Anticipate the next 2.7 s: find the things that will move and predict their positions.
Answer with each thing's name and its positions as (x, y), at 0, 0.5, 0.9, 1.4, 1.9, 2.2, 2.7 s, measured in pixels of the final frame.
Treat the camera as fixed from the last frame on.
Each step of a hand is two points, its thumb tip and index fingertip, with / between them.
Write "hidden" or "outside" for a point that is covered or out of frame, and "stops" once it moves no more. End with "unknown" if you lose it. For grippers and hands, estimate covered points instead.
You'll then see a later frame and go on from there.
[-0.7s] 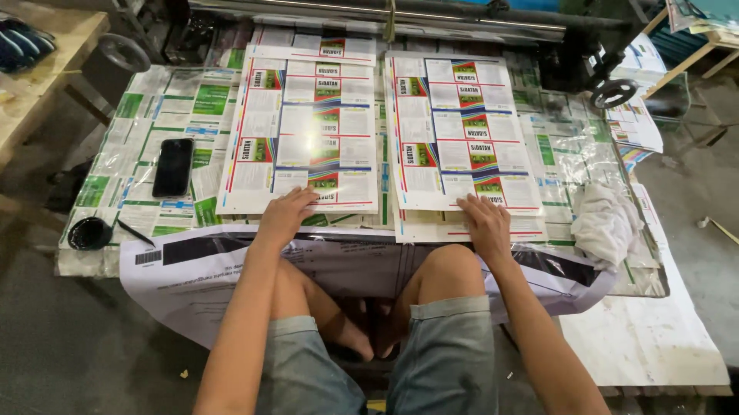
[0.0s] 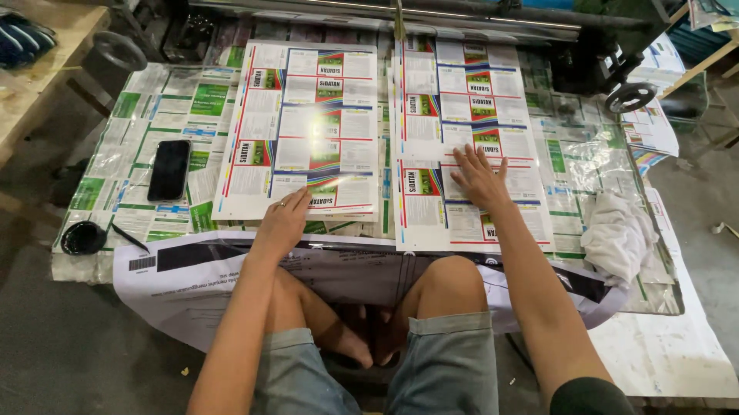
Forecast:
printed label sheet: (464, 98) (547, 99) (547, 99) hidden hidden hidden hidden
printed label sheet: (471, 190) (451, 178) (459, 147) (466, 135) (475, 144) (471, 144) (467, 134)
printed label sheet: (304, 130) (316, 134) (323, 105) (317, 117) (318, 114) (318, 100) (345, 93)
left hand: (302, 217)/(307, 193) (299, 205)/(302, 194) (284, 186)/(285, 174) (299, 203)/(306, 184) (315, 187)/(320, 165) (315, 169)/(320, 149) (302, 146)/(303, 129)
right hand: (452, 174)/(457, 149) (449, 251)/(451, 218) (462, 219)/(458, 211) (469, 233)/(464, 214) (474, 232)/(469, 214) (473, 234)/(469, 214) (466, 237)/(469, 214)

